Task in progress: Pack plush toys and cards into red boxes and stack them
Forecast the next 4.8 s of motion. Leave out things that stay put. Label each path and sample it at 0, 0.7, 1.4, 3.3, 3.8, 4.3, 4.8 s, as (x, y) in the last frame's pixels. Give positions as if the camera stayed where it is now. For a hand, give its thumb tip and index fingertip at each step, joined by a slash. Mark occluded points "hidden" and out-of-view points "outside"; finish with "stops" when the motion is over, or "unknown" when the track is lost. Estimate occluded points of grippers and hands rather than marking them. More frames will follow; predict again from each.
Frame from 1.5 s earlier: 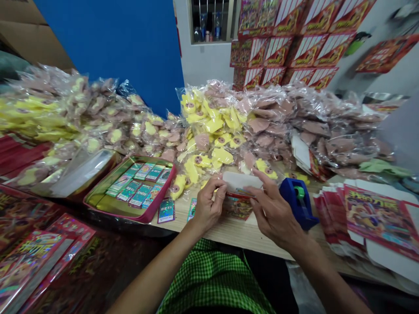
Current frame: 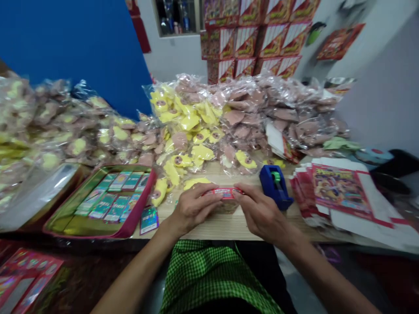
red printed toy box: (225, 199) (232, 196) (231, 197) hidden outside stops
red printed toy box: hidden hidden hidden hidden (190, 212) (219, 233) (227, 227)
left hand: (215, 204)/(222, 199) (222, 199)/(228, 194) (222, 203)/(230, 198) unknown
right hand: (244, 203)/(227, 198) (275, 194)/(279, 199) (278, 211)/(283, 221) unknown

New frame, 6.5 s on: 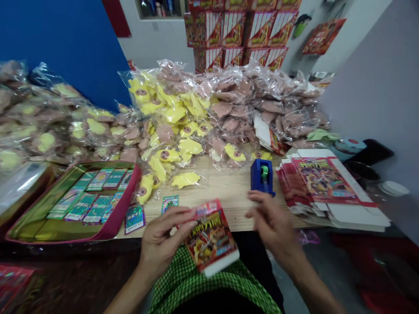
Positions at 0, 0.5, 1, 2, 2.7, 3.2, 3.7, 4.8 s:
red printed toy box: (209, 237) (215, 193) (222, 190) (226, 191) (217, 194) stops
left hand: (193, 222)/(197, 217) (208, 196)/(213, 191) (216, 198)/(219, 196) (217, 202)/(230, 193) (155, 197)/(159, 194) (170, 225)/(172, 211) (134, 242)/(145, 220) (130, 243)/(143, 224)
right hand: (251, 210)/(245, 203) (264, 188)/(268, 192) unknown

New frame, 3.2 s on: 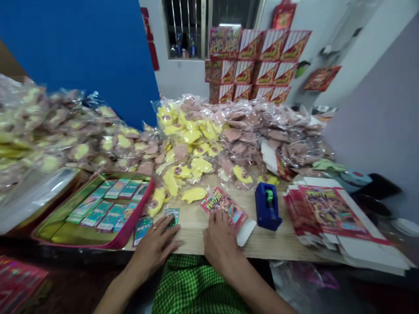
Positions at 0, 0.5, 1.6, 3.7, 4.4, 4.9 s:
red printed toy box: (226, 210) (226, 210) (226, 210) (224, 215) (222, 207) (229, 197)
bagged brown plush toy: (227, 167) (227, 167) (227, 167) (228, 168) (235, 176) hidden
left hand: (179, 240)/(182, 225) (143, 253)/(156, 232) (139, 253)/(154, 235) (231, 227)/(216, 197) (234, 217)/(213, 190) (241, 209)/(212, 177)
right hand: (211, 231)/(214, 212) (180, 252)/(172, 244) (183, 239)/(176, 241) (221, 162)/(224, 160) (241, 161)/(245, 161) (262, 187)/(257, 189)

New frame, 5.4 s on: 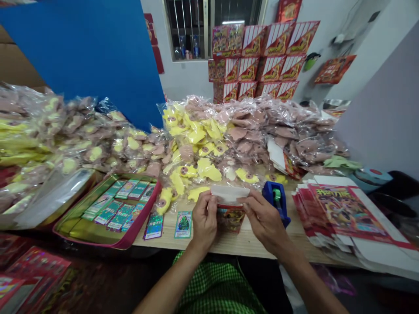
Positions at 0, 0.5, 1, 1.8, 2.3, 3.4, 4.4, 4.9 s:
red printed toy box: (229, 212) (233, 211) (235, 211) (232, 213) (244, 207) (247, 209) (154, 230) outside
left hand: (216, 200)/(219, 200) (225, 213)/(220, 203) (225, 216)/(233, 211) (228, 225)/(234, 215) (240, 213)/(245, 206) (242, 217)/(250, 209) (95, 248)/(85, 214) outside
right hand: (244, 205)/(237, 206) (251, 212)/(244, 206) (252, 220)/(246, 217) (257, 224)/(243, 221) (278, 212)/(279, 215) (244, 210)/(249, 191) unknown

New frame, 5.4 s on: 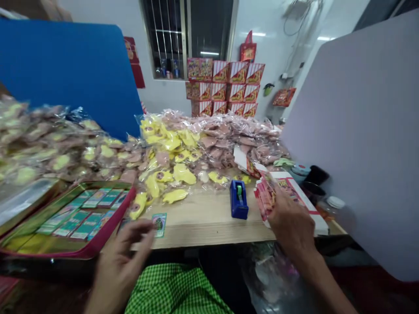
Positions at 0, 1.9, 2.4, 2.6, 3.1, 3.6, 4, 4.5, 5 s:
red printed toy box: (267, 194) (191, 236) (190, 249) (187, 256) (187, 221) (200, 196) stops
right hand: (274, 203)/(270, 188) (204, 222)/(199, 212) (201, 232)/(198, 229) (200, 238)/(199, 238) (231, 210)/(226, 203) (241, 202)/(241, 206) (239, 206)/(245, 216) (209, 197)/(208, 191) (199, 195)/(211, 180)

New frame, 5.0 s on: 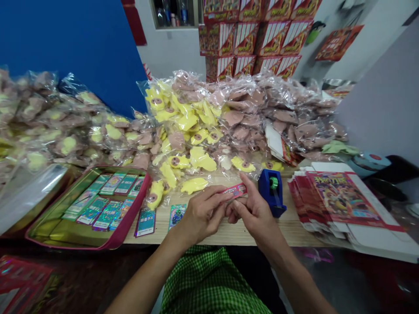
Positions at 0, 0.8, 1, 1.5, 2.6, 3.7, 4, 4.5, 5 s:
red printed toy box: (232, 194) (225, 200) (229, 201) (229, 204) (229, 204) (229, 204) (230, 203) (242, 205) (240, 213)
bagged brown plush toy: hidden (311, 132) (309, 130) (240, 170) (222, 191) (260, 197) (276, 197) (272, 210) hidden
left hand: (225, 204)/(235, 197) (217, 193)/(212, 187) (230, 202)/(229, 196) (248, 170)/(234, 160) (216, 189)/(211, 185) (229, 185)/(223, 175) (230, 225)/(243, 188) (249, 229)/(251, 183) (256, 219)/(225, 187)
right hand: (230, 199)/(241, 173) (301, 150)/(306, 141) (303, 141)/(308, 137) (254, 195)/(241, 176) (255, 191)/(251, 186) (280, 198)/(275, 192) (294, 199)/(289, 193) (287, 204)/(276, 196) (263, 196)/(261, 189)

